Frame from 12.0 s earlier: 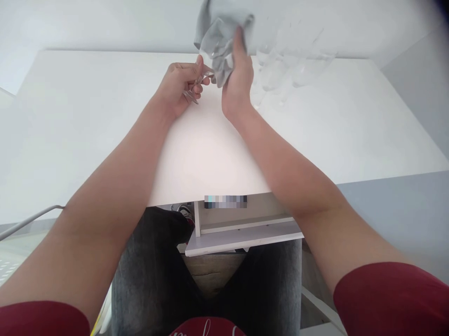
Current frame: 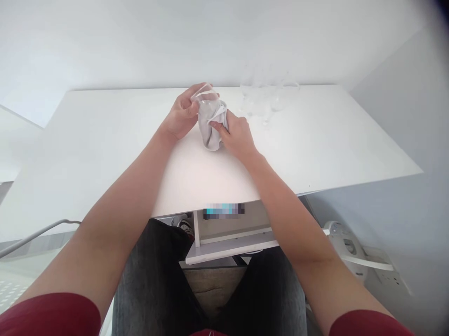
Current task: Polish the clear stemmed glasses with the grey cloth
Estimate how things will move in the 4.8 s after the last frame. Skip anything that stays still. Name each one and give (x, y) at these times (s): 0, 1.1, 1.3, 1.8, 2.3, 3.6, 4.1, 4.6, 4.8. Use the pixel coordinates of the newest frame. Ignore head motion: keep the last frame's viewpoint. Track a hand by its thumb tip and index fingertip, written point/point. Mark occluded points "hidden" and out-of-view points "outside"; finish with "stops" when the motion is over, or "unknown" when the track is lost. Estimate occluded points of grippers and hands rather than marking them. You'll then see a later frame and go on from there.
grey cloth: (212, 124) (228, 109) (221, 114) (234, 119) (236, 117) (226, 114) (232, 122) (228, 111) (223, 121)
clear round-bowled wine glass: (206, 100) (176, 79) (173, 78) (199, 105) (194, 97) (186, 90) (188, 94) (187, 96) (186, 98)
left hand: (196, 92)/(208, 91) (154, 73)/(164, 58) (154, 81)/(164, 60) (182, 123)/(190, 82) (178, 104)/(191, 76) (168, 115)/(176, 70) (172, 112)/(176, 68) (173, 110)/(177, 70) (171, 95)/(179, 69)
right hand: (210, 119)/(217, 123) (233, 113)/(228, 108) (223, 111)/(219, 110) (233, 101)/(231, 117) (228, 107)/(226, 109) (223, 107)/(223, 97) (254, 94)/(214, 102) (229, 104)/(224, 101) (227, 104)/(223, 119)

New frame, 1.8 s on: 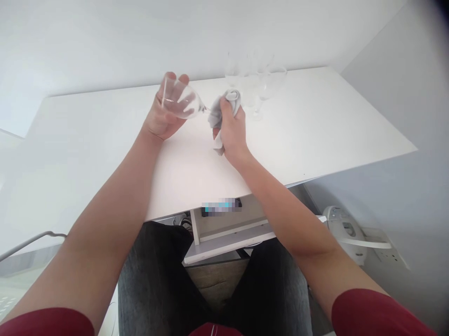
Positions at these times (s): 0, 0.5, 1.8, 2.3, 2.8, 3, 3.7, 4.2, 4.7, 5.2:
grey cloth: (222, 112) (222, 109) (211, 106) (218, 114) (214, 103) (210, 114) (203, 117) (207, 137) (201, 128) (200, 132)
clear round-bowled wine glass: (184, 100) (177, 91) (168, 85) (170, 89) (171, 91) (170, 93) (165, 87) (168, 98) (172, 95) (175, 99)
left hand: (167, 121)/(172, 76) (160, 100)/(173, 69) (151, 112)/(154, 63) (154, 110)/(154, 61) (157, 108)/(157, 63) (153, 91)/(159, 62) (138, 81)/(159, 58) (146, 78)/(166, 70) (146, 98)/(174, 71) (150, 104)/(177, 78)
right hand: (219, 92)/(218, 110) (212, 98)/(211, 101) (206, 99)/(206, 88) (238, 82)/(198, 95) (213, 95)/(208, 92) (211, 95)/(210, 112) (191, 115)/(194, 112) (194, 93)/(196, 128) (203, 98)/(191, 124) (184, 116)/(192, 129)

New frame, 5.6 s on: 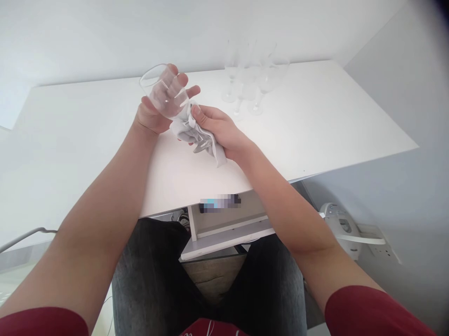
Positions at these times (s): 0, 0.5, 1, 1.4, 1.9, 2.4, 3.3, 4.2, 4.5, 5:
grey cloth: (198, 133) (192, 131) (196, 129) (188, 118) (199, 128) (207, 131) (215, 135) (215, 122) (211, 125) (210, 125)
clear round-bowled wine glass: (170, 96) (171, 106) (170, 94) (166, 84) (153, 77) (167, 97) (175, 96) (177, 78) (178, 79) (178, 82)
left hand: (141, 100)/(174, 69) (154, 84)/(183, 85) (135, 99)/(173, 71) (134, 79)/(166, 65) (124, 98)/(133, 47) (152, 84)/(163, 66) (150, 106)/(178, 81) (175, 83)/(167, 49) (175, 80)/(171, 52) (174, 83)/(173, 57)
right hand: (190, 97)/(188, 122) (194, 94)/(187, 124) (176, 111)/(186, 123) (183, 116)/(184, 110) (192, 89)/(188, 112) (195, 114)/(197, 115) (198, 119)/(205, 119) (209, 125)/(212, 129) (205, 129)/(211, 132) (208, 130)/(210, 131)

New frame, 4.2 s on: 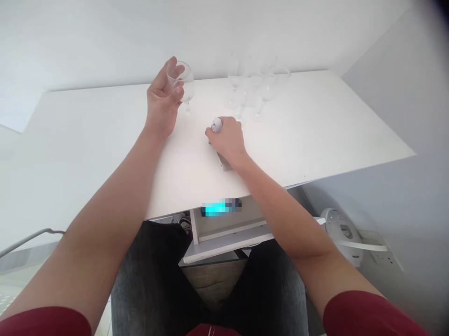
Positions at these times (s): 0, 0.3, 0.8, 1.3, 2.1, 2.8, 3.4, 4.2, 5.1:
grey cloth: (217, 128) (214, 130) (212, 130) (209, 134) (277, 127) hidden hidden hidden hidden
clear round-bowled wine glass: (182, 86) (183, 87) (183, 89) (186, 87) (191, 90) (188, 90) (208, 80) (203, 83) (74, 137)
clear wide-bowled stemmed glass: (272, 86) (272, 86) (272, 86) (272, 86) (272, 86) (269, 86) (267, 84) (254, 82) (128, 129)
bunch of clear champagne flutes: (243, 84) (243, 84) (243, 84) (243, 84) (243, 84) (243, 84) (242, 85) (227, 84) (70, 141)
left hand: (181, 91)/(174, 60) (181, 88)/(178, 62) (180, 91)/(179, 67) (188, 93)/(185, 69) (180, 118)/(179, 106) (225, 131)/(215, 110) (239, 118)/(231, 101) (227, 123)/(225, 113) (114, 161)/(114, 142)
right hand: (212, 131)/(214, 135) (208, 134)/(213, 137) (211, 135)/(213, 136) (208, 138)/(212, 131) (264, 128)/(272, 113) (253, 118)/(249, 106) (248, 117)/(243, 106) (241, 116)/(238, 105) (146, 151)/(149, 143)

